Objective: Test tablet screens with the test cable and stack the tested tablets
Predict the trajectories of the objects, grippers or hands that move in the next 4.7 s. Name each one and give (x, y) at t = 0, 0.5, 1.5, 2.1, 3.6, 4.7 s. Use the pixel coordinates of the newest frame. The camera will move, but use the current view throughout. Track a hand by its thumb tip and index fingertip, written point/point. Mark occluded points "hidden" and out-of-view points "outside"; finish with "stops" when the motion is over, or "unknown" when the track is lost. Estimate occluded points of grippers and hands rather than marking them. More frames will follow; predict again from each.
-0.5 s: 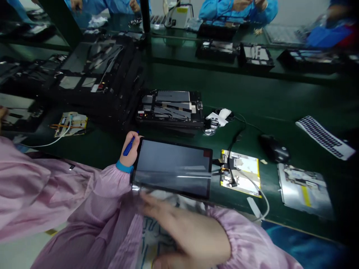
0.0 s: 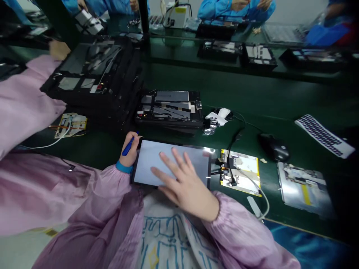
blue pen: hidden (128, 147) (130, 147) (129, 147) (135, 143) (131, 148)
white test cable: (262, 194) (262, 194) (262, 194) (255, 168) (228, 168) (217, 178)
right hand: (162, 188)/(149, 172) (201, 186)/(197, 167) (188, 188)/(184, 175) (246, 167)/(244, 168) (222, 167)/(219, 174) (215, 181)/(211, 177)

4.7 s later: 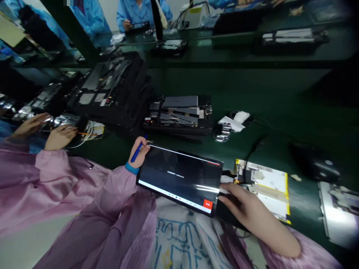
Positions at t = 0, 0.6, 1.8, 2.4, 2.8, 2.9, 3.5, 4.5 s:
black tablet screen assembly: (179, 177) (177, 181) (176, 171) (177, 169) (178, 169) (178, 168) (178, 170) (179, 176)
blue pen: (136, 152) (137, 153) (139, 147) (139, 146) (140, 147) (140, 146) (141, 148) (139, 150)
black adapter cable: (247, 155) (247, 155) (249, 158) (235, 148) (236, 150) (237, 149) (236, 149) (237, 154)
right hand: (221, 194)/(218, 189) (220, 198)/(216, 192) (252, 191)/(256, 196) (232, 184)/(230, 179) (230, 186)/(230, 181) (230, 187)/(229, 181) (228, 183)/(231, 187) (222, 189)/(220, 188)

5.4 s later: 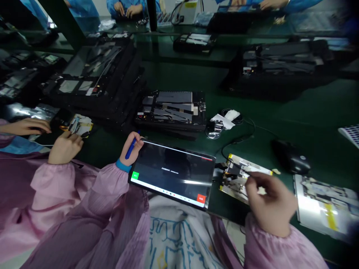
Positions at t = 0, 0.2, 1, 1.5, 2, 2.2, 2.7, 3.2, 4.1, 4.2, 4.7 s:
black tablet screen assembly: (172, 173) (170, 172) (170, 177) (169, 177) (170, 177) (169, 177) (169, 173) (166, 178) (165, 185) (164, 185) (167, 174)
blue pen: (131, 148) (131, 147) (130, 151) (130, 150) (130, 150) (130, 150) (124, 152) (127, 150) (123, 155) (124, 155) (128, 151)
black adapter cable: (225, 146) (227, 153) stops
left hand: (144, 141)/(138, 142) (144, 139)/(138, 141) (139, 142)/(138, 145) (139, 142)/(139, 145) (139, 142)/(139, 145) (139, 141)/(139, 145) (132, 143)/(133, 143) (136, 142)/(135, 145) (133, 144)/(134, 149) (133, 144)/(134, 148) (136, 141)/(136, 145)
right hand: (247, 179)/(246, 173) (262, 179)/(275, 161) (133, 206)/(124, 184) (181, 201)/(178, 188) (181, 202)/(176, 191) (182, 201)/(185, 189) (183, 198)/(192, 195) (182, 197)/(192, 194) unknown

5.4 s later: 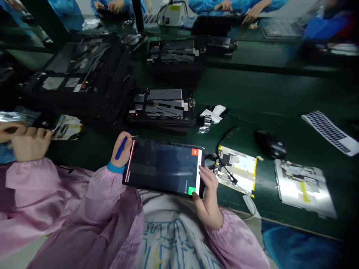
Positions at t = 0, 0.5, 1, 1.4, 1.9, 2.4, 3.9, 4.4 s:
black adapter cable: (219, 146) (219, 146) (218, 142) (233, 144) stops
right hand: (194, 191)/(197, 173) (237, 164)/(245, 149) (229, 172)/(234, 161) (255, 159)/(259, 152) (222, 160)/(215, 159) (224, 160)/(217, 161) (219, 164)/(218, 167) (220, 163)/(217, 166)

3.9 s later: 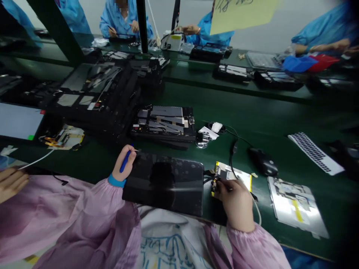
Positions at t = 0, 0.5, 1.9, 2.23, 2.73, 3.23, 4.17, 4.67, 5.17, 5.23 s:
black tablet screen assembly: (164, 184) (164, 180) (165, 182) (165, 183) (163, 183) (178, 211) (170, 183) stops
blue pen: (125, 161) (125, 159) (125, 162) (125, 163) (123, 163) (72, 236) (146, 211) (169, 201) (162, 194) (159, 192)
left hand: (136, 150)/(134, 155) (136, 148)/(133, 152) (139, 154)/(131, 155) (139, 155)/(131, 155) (138, 156)/(130, 156) (109, 213)/(116, 214) (167, 210)/(172, 210) (185, 206)/(184, 205) (183, 197)/(180, 197) (180, 193)/(176, 193)
right hand: (220, 181)/(218, 184) (221, 179)/(218, 182) (223, 183)/(218, 182) (223, 183)/(219, 182) (221, 185)/(219, 185) (220, 207)/(215, 196) (176, 211)/(171, 202) (203, 144)/(201, 144) (192, 178)/(189, 177) (190, 186)/(186, 185)

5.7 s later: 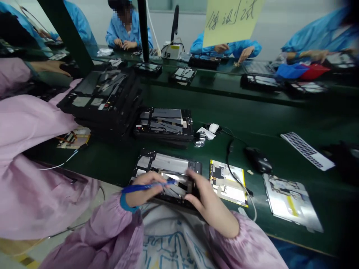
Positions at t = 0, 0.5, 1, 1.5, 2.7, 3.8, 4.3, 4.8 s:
black tablet screen assembly: (167, 177) (161, 163) (180, 86) (163, 92) stops
black tablet screen assembly: (164, 123) (164, 123) (164, 123) (162, 124) (160, 181) (163, 177) (161, 158) (177, 177)
blue pen: (147, 186) (111, 176) (115, 167) (115, 164) (121, 176) (123, 167) (120, 171) (116, 176)
left hand: (160, 181)/(161, 179) (120, 165)/(123, 163) (122, 159)/(132, 161) (122, 157)/(133, 161) (132, 165)/(132, 165) (137, 163)/(133, 163) unknown
right hand: (187, 191)/(187, 178) (204, 175)/(216, 154) (202, 85)/(208, 84) (178, 110)/(182, 111) (175, 183)/(180, 163) (204, 182)/(189, 189) (199, 169)/(184, 174) (210, 176)/(201, 173)

